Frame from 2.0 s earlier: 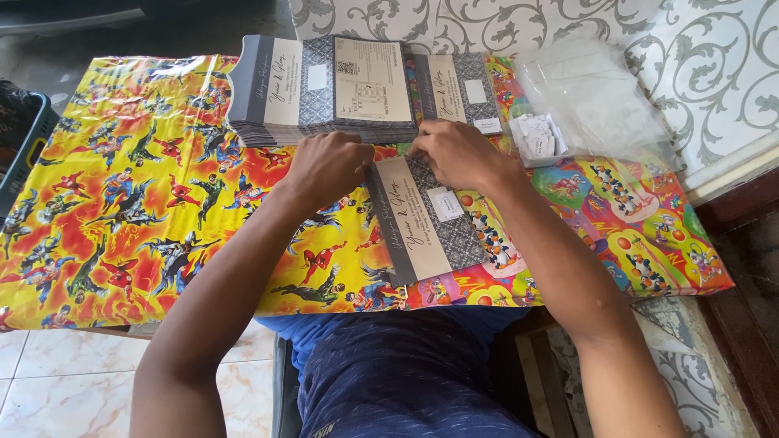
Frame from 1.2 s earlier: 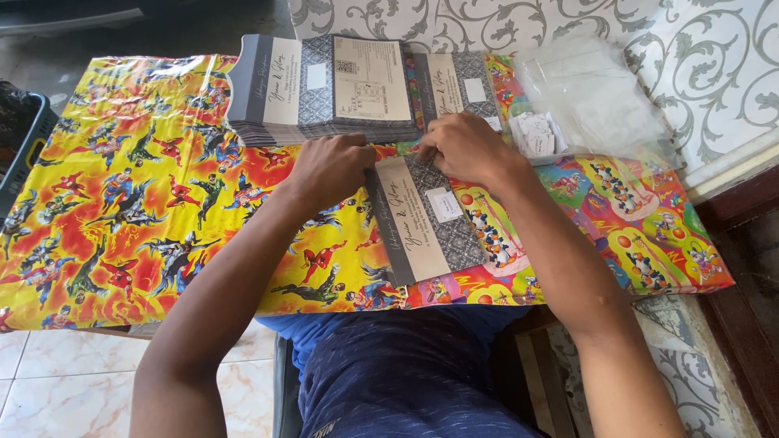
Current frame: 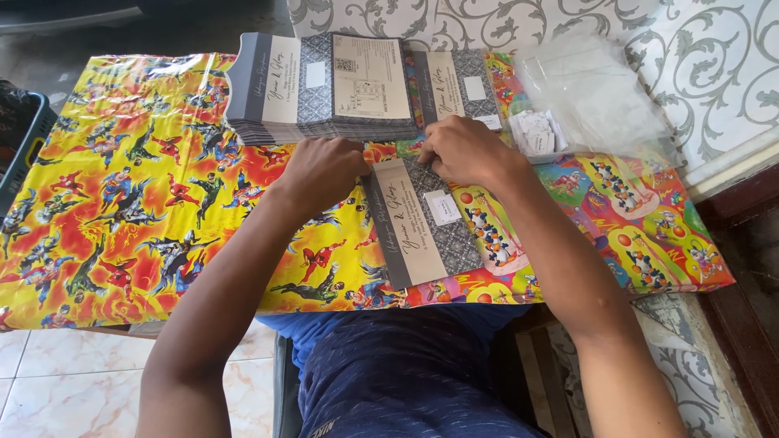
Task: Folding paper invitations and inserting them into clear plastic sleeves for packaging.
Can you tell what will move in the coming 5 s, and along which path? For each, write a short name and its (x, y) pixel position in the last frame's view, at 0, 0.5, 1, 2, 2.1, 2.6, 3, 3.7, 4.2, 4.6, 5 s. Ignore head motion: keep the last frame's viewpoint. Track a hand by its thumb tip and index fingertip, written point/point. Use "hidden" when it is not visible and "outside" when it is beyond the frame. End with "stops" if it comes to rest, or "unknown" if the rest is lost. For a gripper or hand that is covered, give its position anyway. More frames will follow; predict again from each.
folded invitation in clear sleeve: (420, 220) (419, 222) (446, 212) (469, 210) (470, 211) (470, 213) (470, 213) (469, 204) (468, 203) (467, 209) (468, 213)
left hand: (353, 175)/(366, 171) (351, 184)/(361, 175) (367, 189)/(375, 189) (378, 212)/(398, 210) stops
right hand: (437, 162)/(426, 166) (438, 172)/(429, 169) (455, 165)/(446, 159) (410, 172)/(437, 174) (402, 182)/(436, 180) (392, 195)/(432, 190) (391, 194)/(434, 189) (436, 150)/(466, 164) (439, 145)/(467, 163) (423, 164)/(458, 178) (385, 192)/(439, 183)

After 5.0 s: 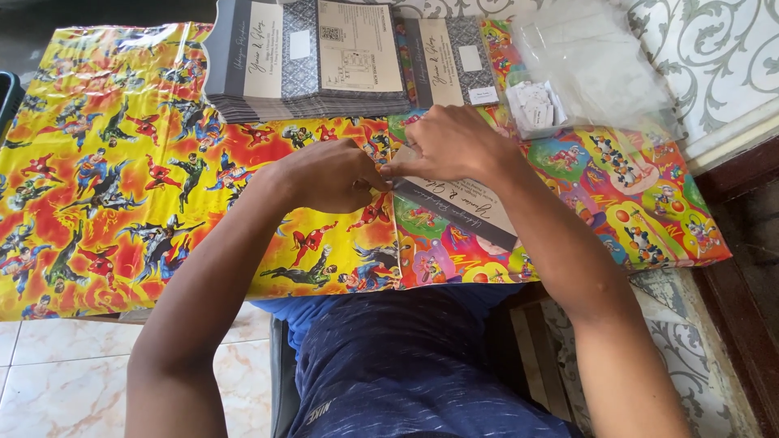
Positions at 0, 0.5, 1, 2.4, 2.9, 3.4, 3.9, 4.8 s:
folded invitation in clear sleeve: (464, 191) (463, 184) (465, 183) (466, 185) (465, 186) (451, 200) (449, 201) (426, 147)
left hand: (368, 192)/(392, 193) (369, 194)/(393, 193) (369, 194)/(396, 194) (372, 194)/(396, 194) (371, 194)/(395, 194) (390, 173)/(378, 154) (389, 176)/(385, 151) (376, 104)/(371, 111)
right hand: (377, 170)/(434, 160) (389, 148)/(442, 156) (421, 117)/(455, 135) (422, 125)/(462, 144) (426, 123)/(458, 143) (414, 142)/(435, 127) (404, 145)/(419, 132) (424, 64)/(438, 64)

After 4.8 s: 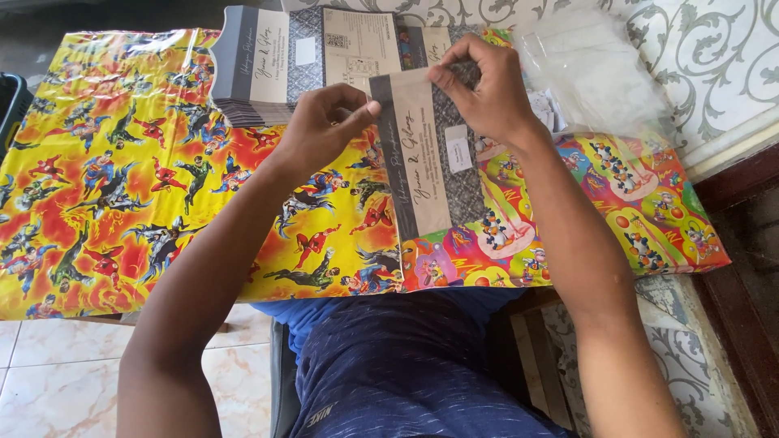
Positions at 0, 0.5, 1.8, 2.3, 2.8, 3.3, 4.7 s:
folded invitation in clear sleeve: (428, 152) (397, 79) (394, 74) (401, 50) (407, 92) (411, 99) (408, 46)
left hand: (379, 109)/(375, 116) (345, 72)/(349, 75) (361, 85)/(346, 87) (352, 78)/(335, 66) (368, 117)/(362, 95) (372, 113)/(369, 81) (365, 106)/(347, 57)
right hand: (427, 70)/(441, 71) (435, 58)/(461, 84) (416, 93)/(425, 92) (462, 37)/(486, 6) (449, 94)/(449, 60) (444, 107)/(438, 75) (453, 74)/(458, 18)

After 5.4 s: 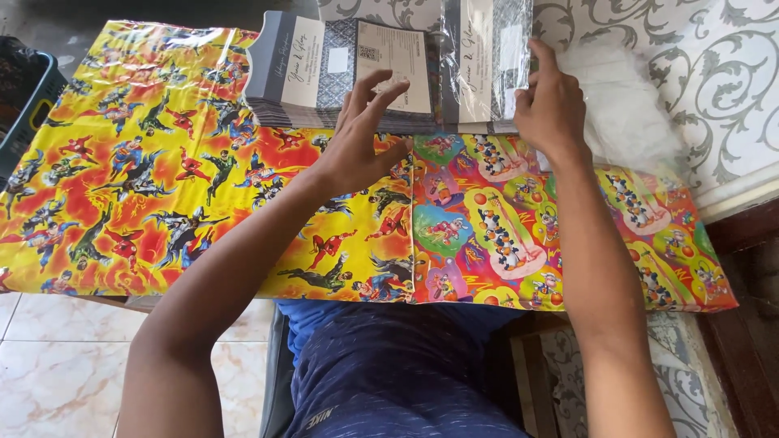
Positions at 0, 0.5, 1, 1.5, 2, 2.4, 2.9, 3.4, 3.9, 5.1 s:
folded invitation in clear sleeve: (484, 61) (487, 61) (484, 66) (482, 68) (474, 88) (483, 73) stops
left hand: (411, 142)/(409, 85) (408, 142)/(410, 93) (408, 145)/(410, 97) (396, 151)/(399, 101) (386, 164)/(393, 113) (386, 162)/(388, 112) (366, 135)/(371, 92) (358, 117)/(367, 113) (367, 113)/(368, 112) (373, 123)/(371, 115)
right hand: (523, 93)/(534, 42) (517, 98)/(509, 86) (512, 100)/(506, 91) (510, 104)/(505, 95) (508, 112)/(512, 106) (462, 132)/(477, 108) (463, 130)/(474, 102) (454, 130)/(458, 107) (437, 136)/(438, 106) (432, 139)/(431, 116)

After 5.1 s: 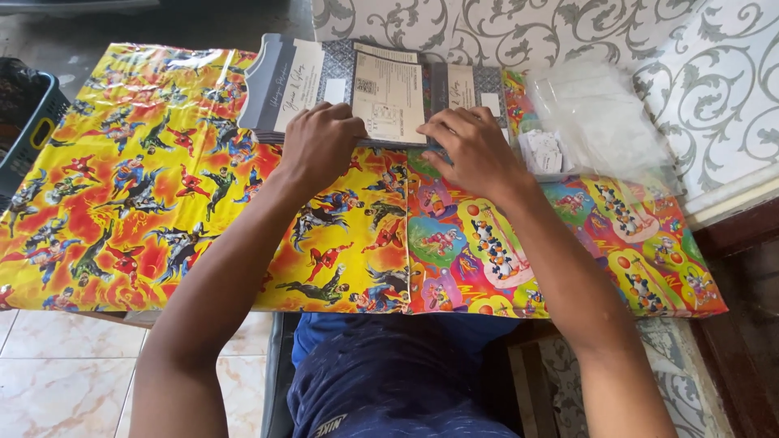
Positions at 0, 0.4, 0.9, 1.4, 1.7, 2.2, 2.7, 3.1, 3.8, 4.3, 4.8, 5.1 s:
gray and cream paper invitation: (338, 89) (345, 91) (352, 90) (356, 89) (362, 92) (365, 95) (360, 91) (400, 74) (403, 74) (380, 84) (392, 95) (393, 100)
left hand: (367, 140)/(365, 132) (368, 144)/(368, 133) (368, 145)/(371, 133) (365, 144)/(370, 134) (365, 137)/(372, 128) (370, 137)/(373, 131) (374, 111)/(354, 85) (356, 95)/(342, 101) (349, 90)/(328, 98) (319, 78)/(314, 63) (337, 110)/(335, 87) (336, 115)/(335, 85)
right hand: (425, 155)/(423, 132) (426, 151)/(421, 140) (424, 155)/(421, 148) (423, 155)/(422, 144) (429, 151)/(425, 140) (435, 146)/(429, 139) (444, 122)/(435, 119) (474, 97)/(459, 83) (494, 79)/(497, 65) (461, 101)/(477, 60) (466, 108)/(478, 109) (463, 118)/(457, 105)

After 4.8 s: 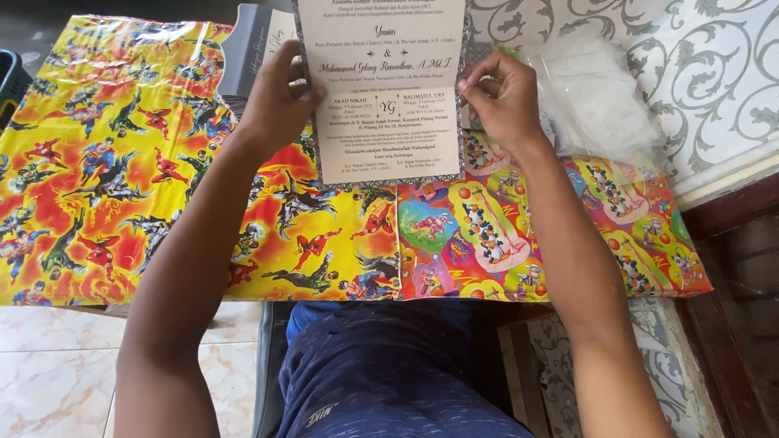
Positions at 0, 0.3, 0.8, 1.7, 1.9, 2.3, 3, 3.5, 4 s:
gray and cream paper invitation: (380, 71) (381, 76) (380, 78) (377, 84) (382, 96) (399, 145) (400, 174) stops
left hand: (321, 88)/(318, 62) (320, 93)/(318, 60) (313, 90)/(320, 59) (296, 44)/(308, 35) (335, 74)/(310, 56) (348, 116)/(344, 119) (367, 177)/(356, 143) (368, 177)/(366, 140) (366, 174)/(368, 140)
right hand: (458, 86)/(470, 86) (455, 96)/(448, 82) (452, 112)/(438, 90) (441, 122)/(449, 78) (438, 113)/(450, 92) (444, 108)/(448, 72) (435, 138)/(442, 119) (362, 226)/(396, 205) (344, 231)/(379, 214)

